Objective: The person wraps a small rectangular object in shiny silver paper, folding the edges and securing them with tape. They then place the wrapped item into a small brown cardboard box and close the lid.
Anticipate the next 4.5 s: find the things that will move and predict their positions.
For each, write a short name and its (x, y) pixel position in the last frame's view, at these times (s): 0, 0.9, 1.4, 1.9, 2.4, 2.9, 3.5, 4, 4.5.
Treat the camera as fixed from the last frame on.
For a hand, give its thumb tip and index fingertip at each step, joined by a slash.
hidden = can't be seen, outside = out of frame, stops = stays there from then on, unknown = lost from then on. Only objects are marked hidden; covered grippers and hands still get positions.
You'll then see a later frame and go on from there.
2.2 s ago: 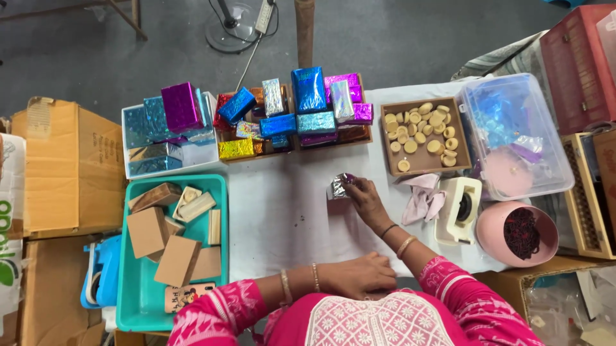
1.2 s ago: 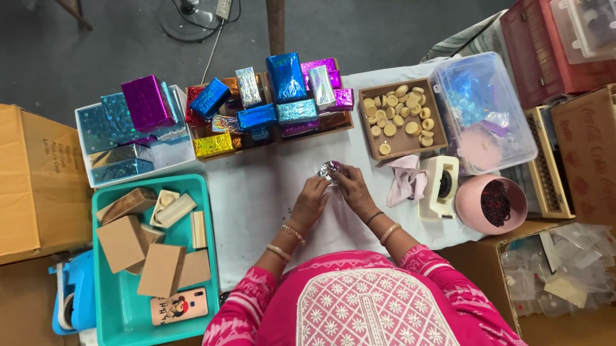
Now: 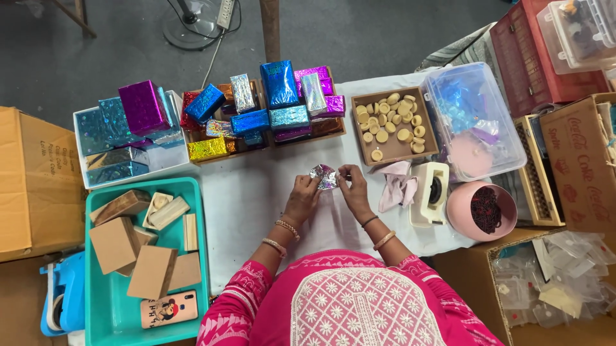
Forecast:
right hand: (338, 175)/(341, 169) (327, 184)/(330, 169) (328, 184)/(332, 171) (328, 186)/(327, 176) (327, 186)/(328, 173) (330, 182)/(332, 166) (326, 168)/(323, 163) (327, 165)/(323, 162) (339, 159)/(331, 149)

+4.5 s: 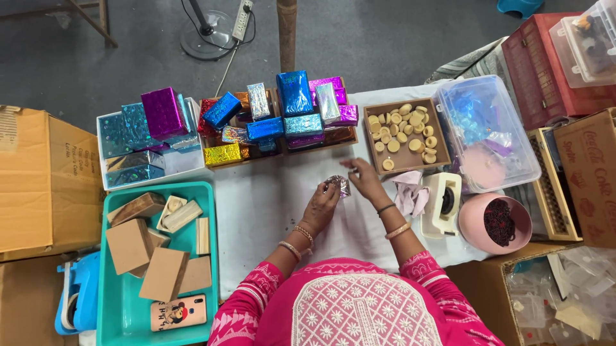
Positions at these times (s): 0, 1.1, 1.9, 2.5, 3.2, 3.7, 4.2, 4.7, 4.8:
right hand: (350, 169)/(342, 159) (349, 160)/(349, 160) (356, 169)/(353, 167) (343, 187)/(340, 181) (342, 186)/(339, 180) (340, 187)/(339, 180) (341, 186)/(340, 178) (350, 189)/(348, 184) (347, 198)/(341, 187)

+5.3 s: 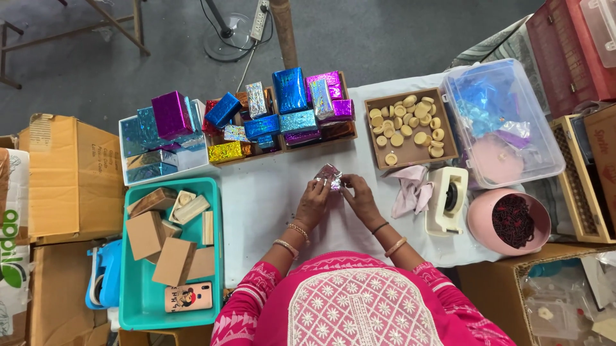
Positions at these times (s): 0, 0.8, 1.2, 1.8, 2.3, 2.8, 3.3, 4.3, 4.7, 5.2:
left hand: (323, 196)/(329, 180) (320, 187)/(314, 176) (324, 186)/(319, 167) (328, 183)/(312, 152) (327, 185)/(317, 160) (329, 183)/(320, 163) (327, 184)/(323, 168) (313, 167)/(309, 167) (318, 184)/(310, 180) (314, 175)/(311, 176)
right hand: (342, 187)/(343, 176) (332, 184)/(336, 174) (337, 179)/(340, 176) (343, 170)/(346, 168) (344, 182)/(355, 171) (346, 171)/(348, 164) (332, 193)/(328, 180) (333, 187)/(328, 177) stops

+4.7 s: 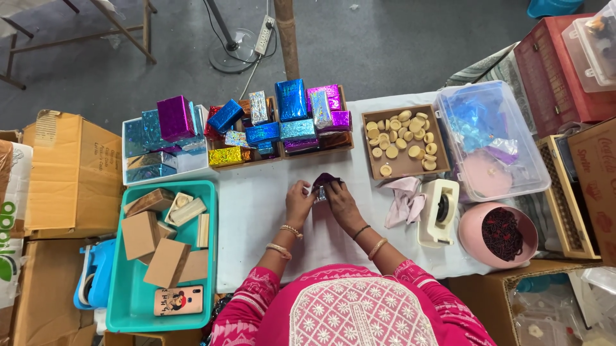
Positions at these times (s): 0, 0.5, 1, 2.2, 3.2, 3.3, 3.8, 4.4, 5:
left hand: (316, 191)/(308, 187) (313, 182)/(310, 182) (324, 210)/(326, 198) (321, 203)/(326, 196) stops
right hand: (332, 196)/(324, 183) (334, 195)/(325, 182) (331, 196)/(325, 183) (339, 185)/(339, 173) (326, 183)/(332, 164) (323, 183)/(327, 165) (320, 173)/(324, 171) (328, 178)/(329, 174) (329, 174)/(331, 172)

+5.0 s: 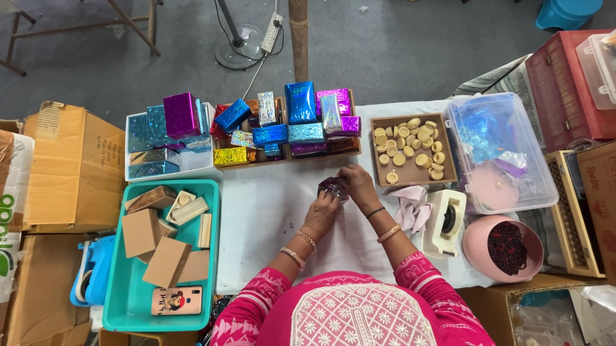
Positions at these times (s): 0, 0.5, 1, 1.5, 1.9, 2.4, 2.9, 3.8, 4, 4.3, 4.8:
left hand: (330, 207)/(335, 199) (330, 207)/(335, 200) (332, 208)/(336, 201) (333, 210)/(339, 201) (334, 211)/(338, 202) (333, 212)/(338, 203) (334, 211)/(338, 199) (324, 194)/(322, 191) (327, 186)/(323, 187) (328, 200)/(323, 196) (329, 205)/(331, 194)
right hand: (339, 178)/(341, 176) (340, 177)/(342, 174) (364, 177)/(365, 172) (351, 192)/(355, 188) (352, 185)/(354, 182) (361, 184)/(360, 183) (343, 200)/(340, 190) (336, 203)/(334, 195) stops

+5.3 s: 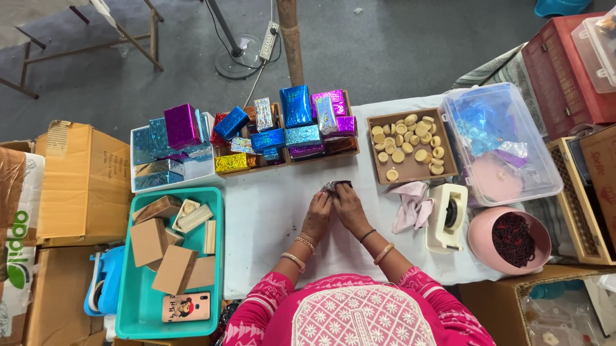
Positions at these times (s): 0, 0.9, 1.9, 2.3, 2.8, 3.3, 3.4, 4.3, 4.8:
left hand: (326, 206)/(332, 195) (324, 207)/(331, 196) (324, 206)/(331, 193) (324, 207)/(333, 195) (323, 206)/(331, 193) (325, 206)/(331, 190) (326, 206)/(331, 190) (326, 182)/(330, 182) (331, 181)/(332, 180)
right hand: (334, 198)/(334, 188) (337, 189)/(336, 175) (339, 194)/(342, 183) (336, 195)/(339, 184) stops

